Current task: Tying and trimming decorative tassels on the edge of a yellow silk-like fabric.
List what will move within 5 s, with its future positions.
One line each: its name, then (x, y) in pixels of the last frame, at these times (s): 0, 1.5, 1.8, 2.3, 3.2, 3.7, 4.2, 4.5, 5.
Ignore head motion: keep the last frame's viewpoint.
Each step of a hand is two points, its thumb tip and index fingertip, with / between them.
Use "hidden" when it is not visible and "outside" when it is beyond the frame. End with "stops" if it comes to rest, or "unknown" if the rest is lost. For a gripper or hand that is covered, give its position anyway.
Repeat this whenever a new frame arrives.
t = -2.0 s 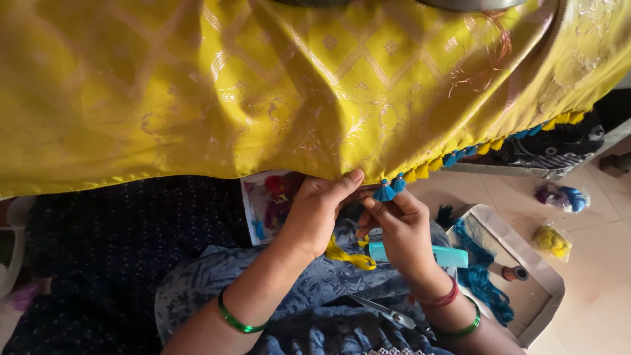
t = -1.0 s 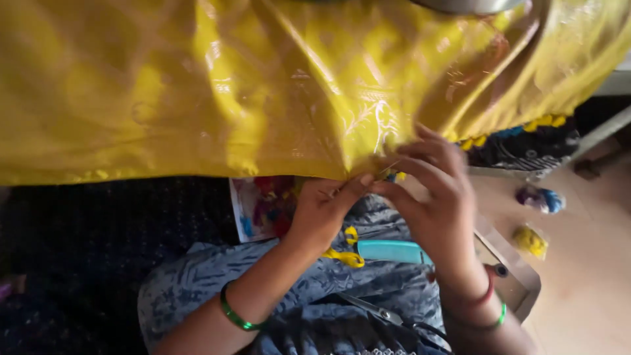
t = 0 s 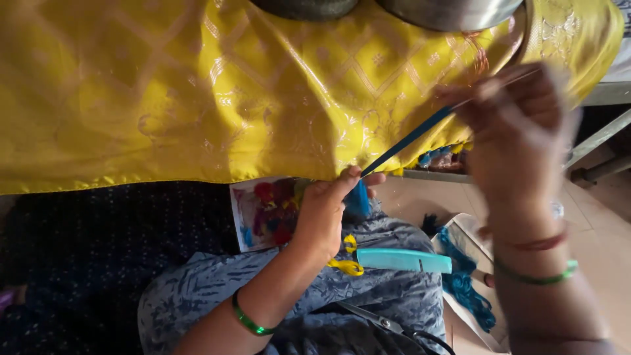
turquoise plastic comb: (404, 260) (404, 260) (404, 260) (404, 260) (412, 204) (409, 206) (389, 274) (364, 305) (364, 305)
blue thread bundle with needle: (396, 150) (351, 212) (350, 192) (359, 196) (350, 194) (348, 199) (340, 211) (345, 198) (345, 207)
yellow silk fabric with tassels: (311, 99) (306, 100) (303, 103) (317, 122) (307, 97) (300, 92) (304, 99) (297, 98) (301, 105)
left hand: (354, 175)/(365, 173) (353, 183)/(357, 189) (355, 194)/(347, 194) (357, 177)/(359, 169) (351, 174)/(357, 172) (352, 176)/(357, 181) (354, 183)/(359, 192) (347, 199)/(356, 204) (264, 167)/(264, 151)
right hand: (476, 92)/(483, 96) (362, 190)/(352, 194) (369, 179)/(349, 174) (373, 203)/(372, 187) (405, 211)/(381, 192) (390, 217)/(374, 215) (384, 293)/(365, 284) (368, 224)/(359, 217) (359, 187)/(352, 200)

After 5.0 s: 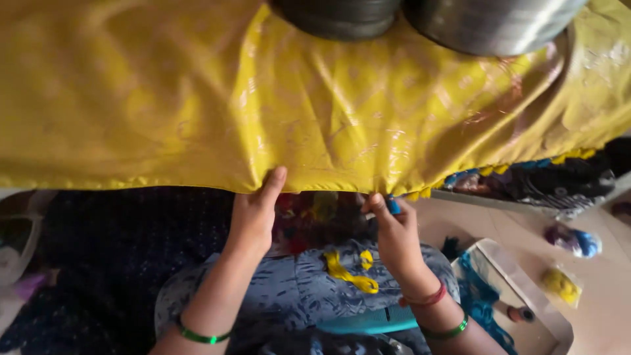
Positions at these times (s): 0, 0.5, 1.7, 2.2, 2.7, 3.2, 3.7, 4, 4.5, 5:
blue thread bundle with needle: (361, 217) (360, 226) (364, 221) (366, 221) (357, 225) (367, 220) (375, 218) (372, 217) (356, 221) (351, 217)
left hand: (285, 170)/(287, 155) (371, 196)/(374, 195) (368, 200)/(374, 195) (373, 201)/(377, 204) (360, 190)/(366, 192) (369, 197)/(376, 199) (373, 198)/(381, 201) (375, 199)/(381, 202) (374, 206)/(375, 204) (356, 191)/(360, 194)
right hand: (376, 198)/(369, 211) (375, 205)/(365, 199) (494, 147)/(499, 133) (389, 228)/(386, 225) (626, 265)/(630, 281) (509, 232)/(498, 216) (375, 236)/(392, 224) (369, 239)/(381, 224) (389, 179)/(392, 174) (354, 181)/(341, 168)

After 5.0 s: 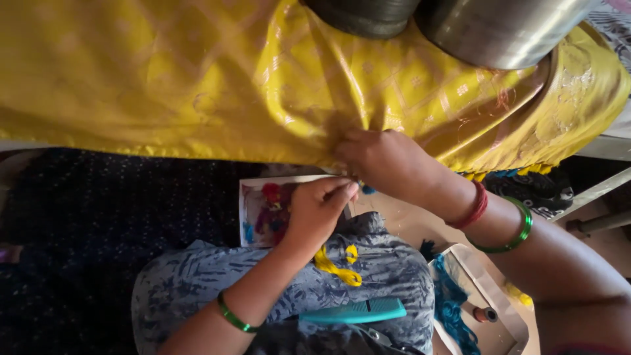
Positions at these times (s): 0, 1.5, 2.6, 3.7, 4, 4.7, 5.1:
blue thread bundle with needle: (345, 211) (340, 214) (342, 213) (367, 209) (375, 207) stops
left hand: (352, 186)/(354, 189) (354, 192)/(357, 193) (352, 194)/(349, 190) (359, 196)/(351, 195) (366, 206)/(365, 200) (358, 200)/(358, 193) (362, 209)/(361, 207)
right hand: (352, 176)/(341, 162) (362, 194)/(363, 185) (363, 189)/(363, 187) (363, 191)/(365, 192) (380, 207)/(379, 201) (371, 195)/(366, 180) (381, 186)/(382, 182)

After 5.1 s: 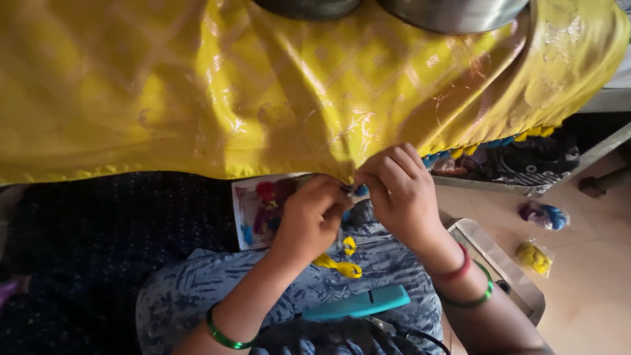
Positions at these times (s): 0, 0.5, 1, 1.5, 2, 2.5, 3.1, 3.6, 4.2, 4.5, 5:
left hand: (346, 203)/(345, 201) (353, 213)/(344, 204) (342, 202)/(352, 187) (332, 182)/(330, 182) (334, 175)/(333, 179) (347, 186)/(341, 185) (347, 193)/(341, 189) (347, 181)/(340, 182) (343, 202)/(342, 198) (348, 203)/(343, 202) (337, 193)/(329, 190)
right hand: (362, 178)/(361, 173) (361, 198)/(361, 195) (357, 199)/(356, 194) (371, 191)/(355, 177) (380, 189)/(365, 175) (365, 172)/(360, 166) (360, 190)/(357, 181) (382, 188)/(382, 185) (363, 212)/(364, 209) (391, 311)/(382, 297) unknown

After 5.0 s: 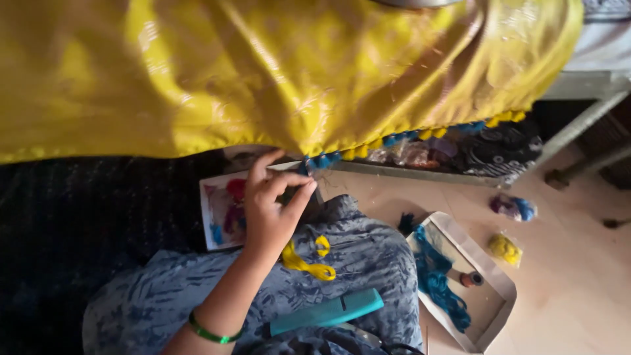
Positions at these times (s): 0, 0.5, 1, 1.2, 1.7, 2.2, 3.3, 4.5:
black-handled scissors: hidden (409, 296) (400, 231) (414, 215) (425, 183) (389, 170) (372, 309) (372, 309)
blue thread bundle with needle: (305, 177) (305, 177) (305, 177) (305, 177) (307, 187) (311, 180) (227, 263) hidden
long yellow thread bundle with needle: (306, 266) (306, 266) (306, 266) (306, 266) (306, 266) (306, 266) (306, 266) (299, 229)
left hand: (312, 184)/(304, 180) (304, 167)/(298, 167) (303, 161)/(301, 160) (302, 143)/(302, 127) (325, 153)/(334, 159) (321, 159)/(329, 162) (207, 252)/(219, 253) (347, 249)/(345, 250)

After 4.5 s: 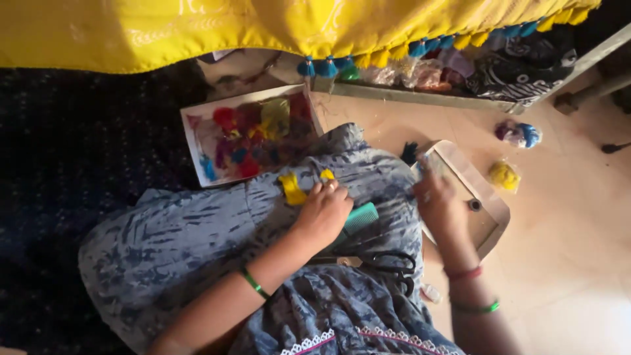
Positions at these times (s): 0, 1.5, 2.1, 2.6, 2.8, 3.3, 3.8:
turquoise plastic comb: (353, 223) (460, 201) (425, 200) (449, 199) (413, 195) (419, 198) (438, 208)
long yellow thread bundle with needle: (294, 191) (457, 193) (433, 220) (421, 215) (419, 215) (422, 225) (416, 221)
left hand: (346, 209)/(344, 210) (426, 220)/(421, 221) (400, 235)/(400, 236) (393, 240)/(392, 239) (391, 242)/(391, 241) (391, 242)/(389, 241) (379, 235)/(379, 235)
right hand: (422, 192)/(421, 161) (475, 235)/(469, 239) (436, 233)/(442, 233) (444, 226)/(448, 228) (427, 228)/(434, 224) (435, 234)/(437, 224) (436, 241)/(438, 241)

